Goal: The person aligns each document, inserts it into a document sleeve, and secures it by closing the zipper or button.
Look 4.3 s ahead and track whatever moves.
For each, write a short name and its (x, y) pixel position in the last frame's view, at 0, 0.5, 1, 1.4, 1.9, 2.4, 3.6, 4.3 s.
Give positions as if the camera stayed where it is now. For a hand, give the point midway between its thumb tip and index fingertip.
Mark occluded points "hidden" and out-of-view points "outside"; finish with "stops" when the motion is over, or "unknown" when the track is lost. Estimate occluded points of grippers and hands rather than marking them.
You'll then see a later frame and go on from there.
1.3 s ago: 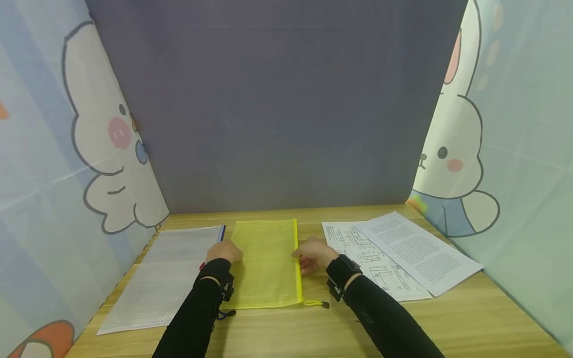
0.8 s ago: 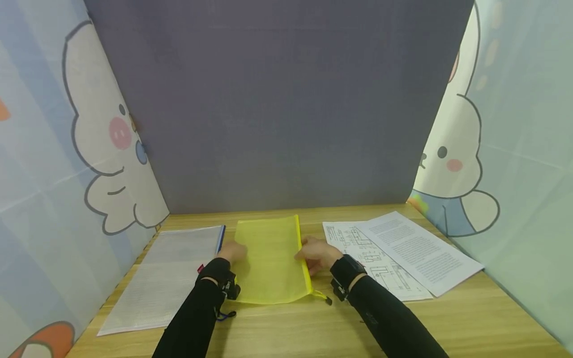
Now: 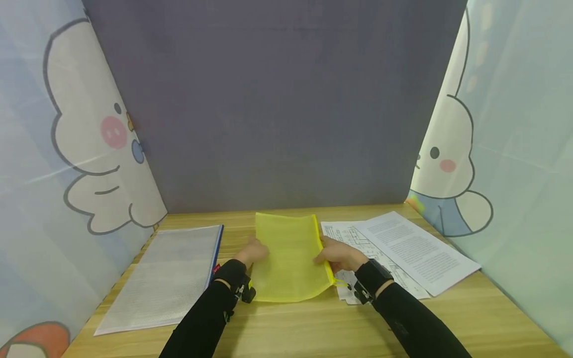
left hand: (255, 247) (259, 264) (308, 274) unknown
right hand: (313, 255) (320, 265) (321, 272) (316, 287) (331, 309) (337, 314) unknown

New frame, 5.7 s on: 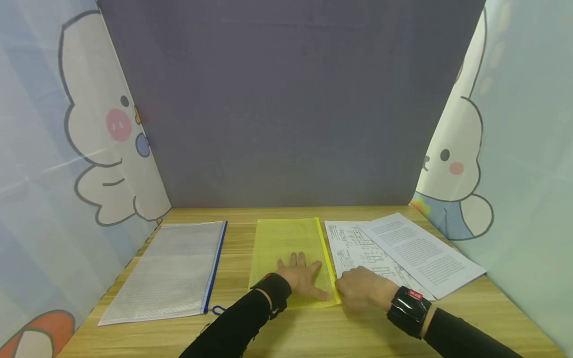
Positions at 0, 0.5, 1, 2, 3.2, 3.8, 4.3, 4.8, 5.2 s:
right hand: (350, 305) (347, 301) (341, 291) (336, 282) (336, 275) (335, 269) (333, 268) stops

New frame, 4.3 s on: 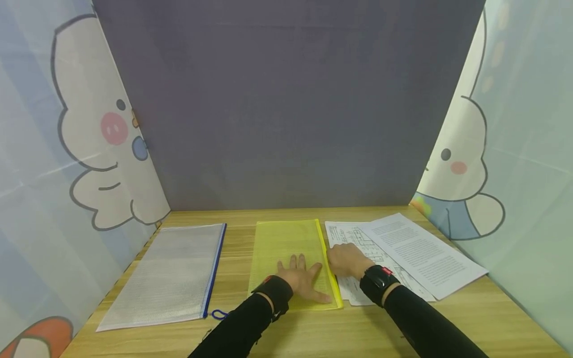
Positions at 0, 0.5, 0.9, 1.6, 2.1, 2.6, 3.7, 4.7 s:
yellow mesh zipper document sleeve: (292, 262) (292, 262) (292, 262) (292, 261) (290, 262) (290, 261) (287, 270) (285, 279)

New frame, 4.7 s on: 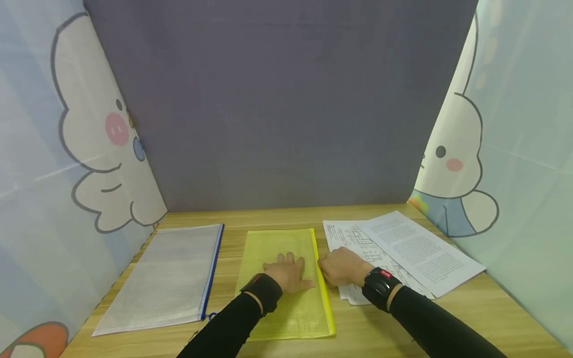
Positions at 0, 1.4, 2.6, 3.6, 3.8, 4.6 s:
right hand: (328, 277) (326, 266) (321, 258) (321, 254) (320, 253) (318, 249)

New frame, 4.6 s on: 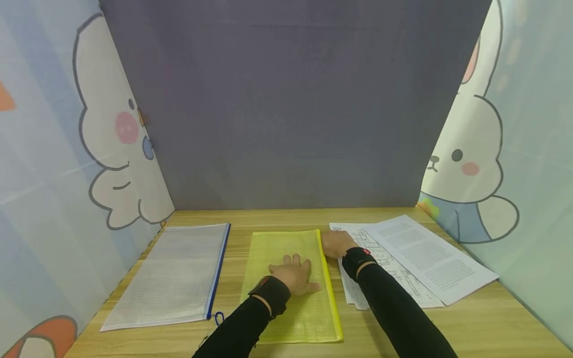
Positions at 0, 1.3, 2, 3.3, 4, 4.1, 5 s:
right hand: (324, 251) (325, 246) (324, 242) (326, 234) (339, 227) (342, 227) (394, 243)

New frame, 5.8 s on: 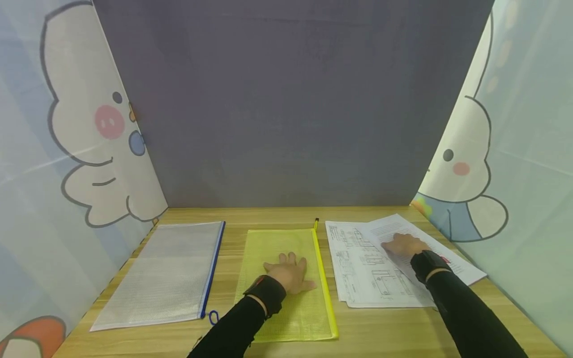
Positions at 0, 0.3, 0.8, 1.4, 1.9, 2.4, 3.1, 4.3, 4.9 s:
white printed text document: (419, 253) (408, 256) (389, 260) (389, 259) (389, 258) (390, 258) (389, 259) (384, 255) (372, 247)
right hand: (395, 246) (385, 247) (391, 250) (412, 250) (416, 251) (419, 251) (415, 252) (406, 246) (394, 238)

